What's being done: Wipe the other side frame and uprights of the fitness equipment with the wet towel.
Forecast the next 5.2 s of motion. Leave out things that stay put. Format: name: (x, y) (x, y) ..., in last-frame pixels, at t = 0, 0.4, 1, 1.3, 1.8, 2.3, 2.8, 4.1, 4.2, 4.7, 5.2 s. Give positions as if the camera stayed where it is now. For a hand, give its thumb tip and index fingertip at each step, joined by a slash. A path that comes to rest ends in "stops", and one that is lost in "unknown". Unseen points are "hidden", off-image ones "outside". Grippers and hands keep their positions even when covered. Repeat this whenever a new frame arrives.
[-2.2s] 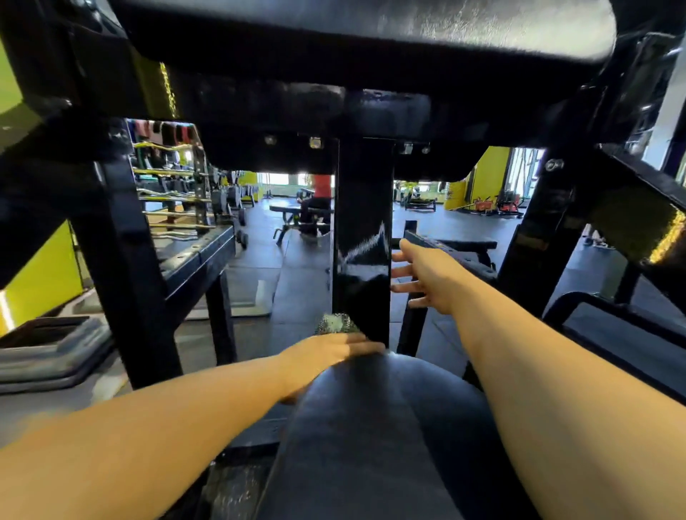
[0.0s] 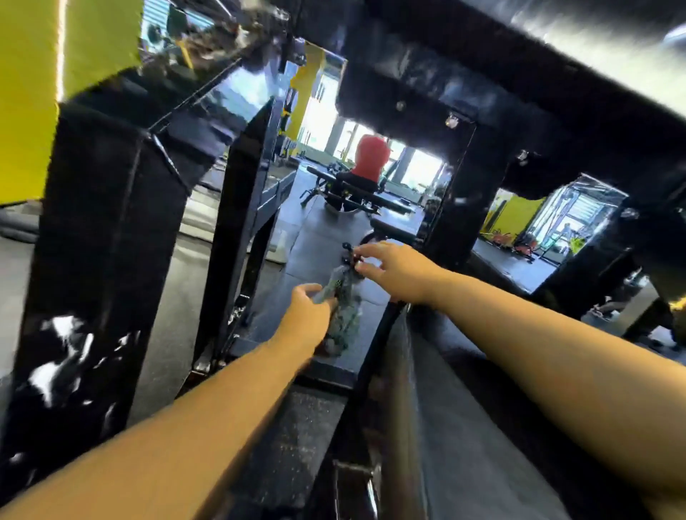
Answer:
gray-green towel: (342, 306) (307, 407) outside (233, 513) (256, 507) (206, 506) (194, 507) outside outside outside outside

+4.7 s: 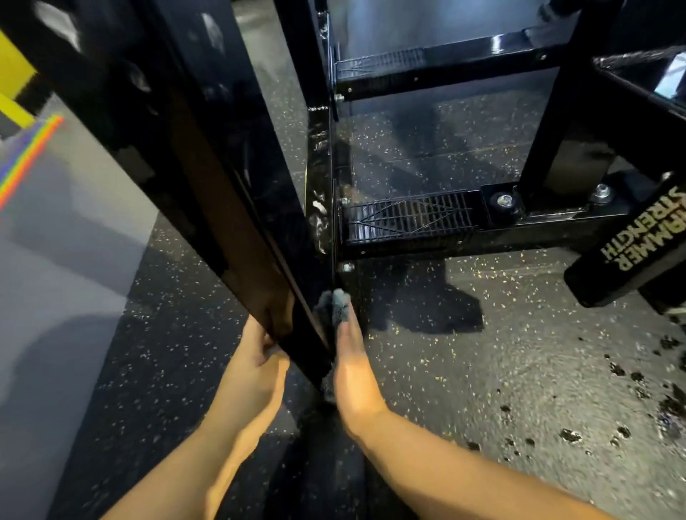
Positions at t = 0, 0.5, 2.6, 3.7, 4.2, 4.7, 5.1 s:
gray-green towel: (337, 327) (306, 245) hidden hidden hidden hidden hidden
left hand: (285, 350)/(293, 296) (216, 282)/(240, 243) unknown
right hand: (336, 316)/(338, 295) (299, 280)/(311, 213) unknown

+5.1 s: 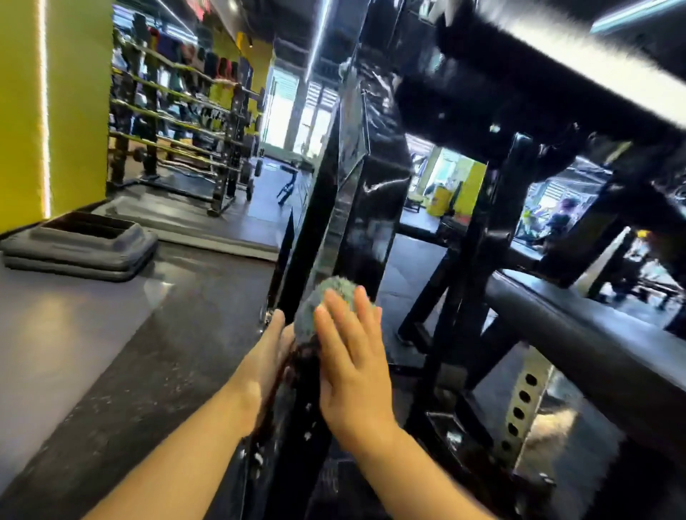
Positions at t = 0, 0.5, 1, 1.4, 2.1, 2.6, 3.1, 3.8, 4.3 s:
gray-green towel: (325, 308) (312, 375) (310, 396) (302, 368) (332, 313) (316, 385) (325, 368) (291, 437) (308, 352)
left hand: (290, 312)/(324, 325) (287, 312)/(330, 319) (283, 314)/(332, 323) (284, 313)/(333, 327) (285, 311)/(332, 326) (259, 353)/(296, 375) (271, 388)/(294, 429) (260, 342)/(302, 368) (266, 312)/(313, 324)
right hand: (323, 337)/(312, 297) (298, 395)/(332, 349) (293, 413)/(330, 372) (291, 389)/(318, 343) (309, 334)/(351, 292) (298, 404)/(331, 368) (305, 382)/(341, 349) (277, 454)/(290, 409) (299, 377)/(304, 327)

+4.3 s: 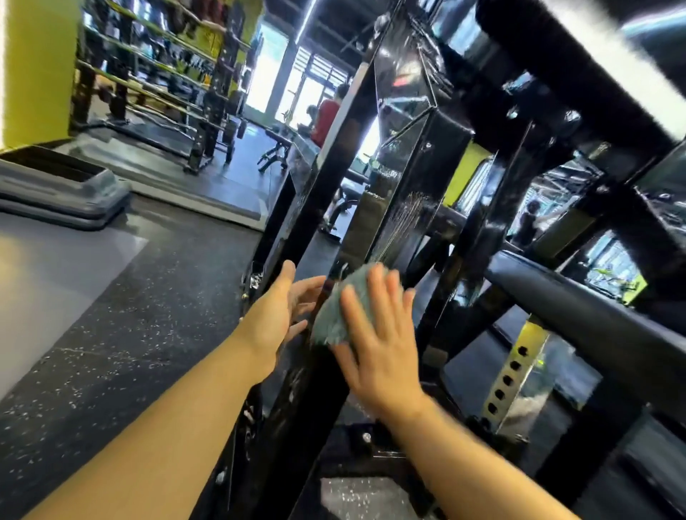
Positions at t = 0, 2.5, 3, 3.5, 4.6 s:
gray-green towel: (348, 303) hidden hidden (309, 471) (422, 153)
left hand: (293, 264)/(338, 281) (231, 418)/(260, 450) (233, 424)/(262, 452) (254, 378)/(288, 413) (324, 184)/(365, 220)

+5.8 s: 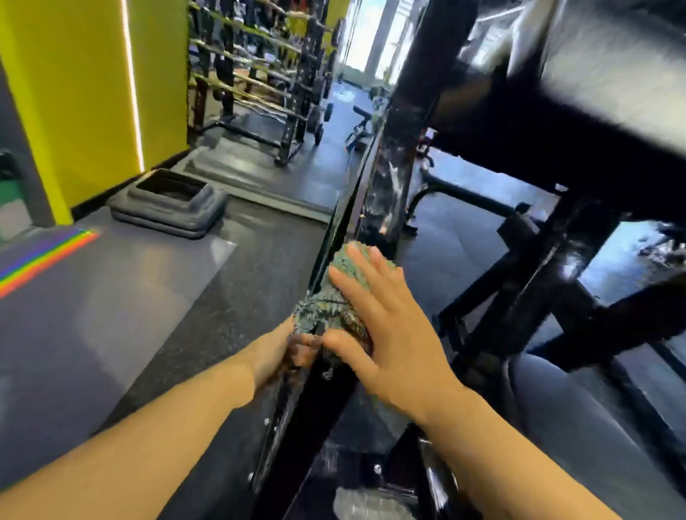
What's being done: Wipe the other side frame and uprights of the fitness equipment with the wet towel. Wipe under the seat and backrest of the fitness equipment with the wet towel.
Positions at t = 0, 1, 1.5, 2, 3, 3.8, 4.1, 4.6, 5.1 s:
gray-green towel: (341, 295) (370, 196) (379, 178) (367, 185) (375, 171) (406, 204) (391, 197) (403, 165) (385, 135)
left hand: (304, 311)/(323, 342) (327, 198)/(334, 226) (363, 136)/(374, 158) (312, 181)/(336, 202) (327, 158)/(348, 181) (412, 176)/(412, 170) (379, 161)/(378, 154) (347, 168)/(373, 155) (337, 134)/(361, 155)
right hand: (321, 322)/(327, 266) (339, 220)/(360, 180) (347, 200)/(364, 167) (344, 206)/(356, 167) (356, 187)/(373, 158) (399, 178)/(380, 188) (411, 211)/(391, 212) (399, 186)/(406, 145) (357, 149)/(383, 126)

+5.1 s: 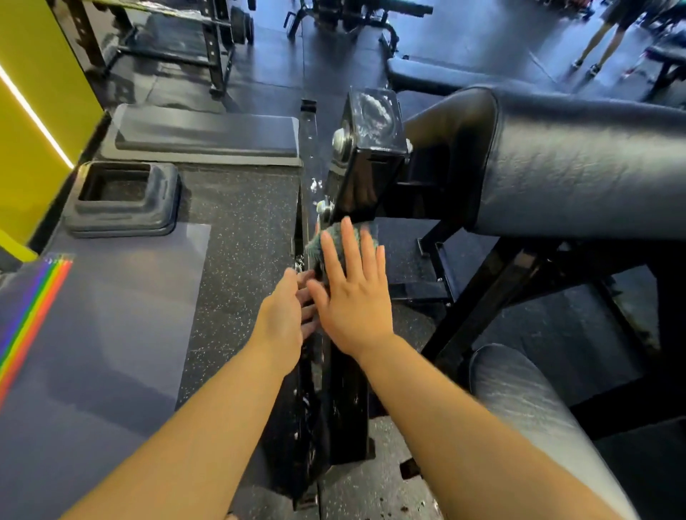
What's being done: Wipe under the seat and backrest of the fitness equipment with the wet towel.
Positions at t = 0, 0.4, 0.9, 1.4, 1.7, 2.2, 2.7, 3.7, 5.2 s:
gray-green towel: (339, 244) (336, 235) (343, 264) (347, 336) (338, 437) (350, 378) (361, 380) (348, 445) (349, 302)
left hand: (292, 270)/(320, 269) (291, 271)/(324, 275) (286, 302)/(315, 300) (317, 325)/(339, 331) (309, 349)/(318, 329) (333, 322)/(349, 293) (339, 291)/(357, 279) (384, 392)/(378, 396) (298, 316)/(324, 302)
right hand: (315, 274)/(335, 229) (318, 264)/(336, 223) (315, 292)/(332, 252) (311, 353)/(336, 319) (302, 446)/(330, 420) (336, 375)/(359, 350) (359, 381)/(371, 350) (344, 439)/(337, 428) (328, 311)/(360, 293)

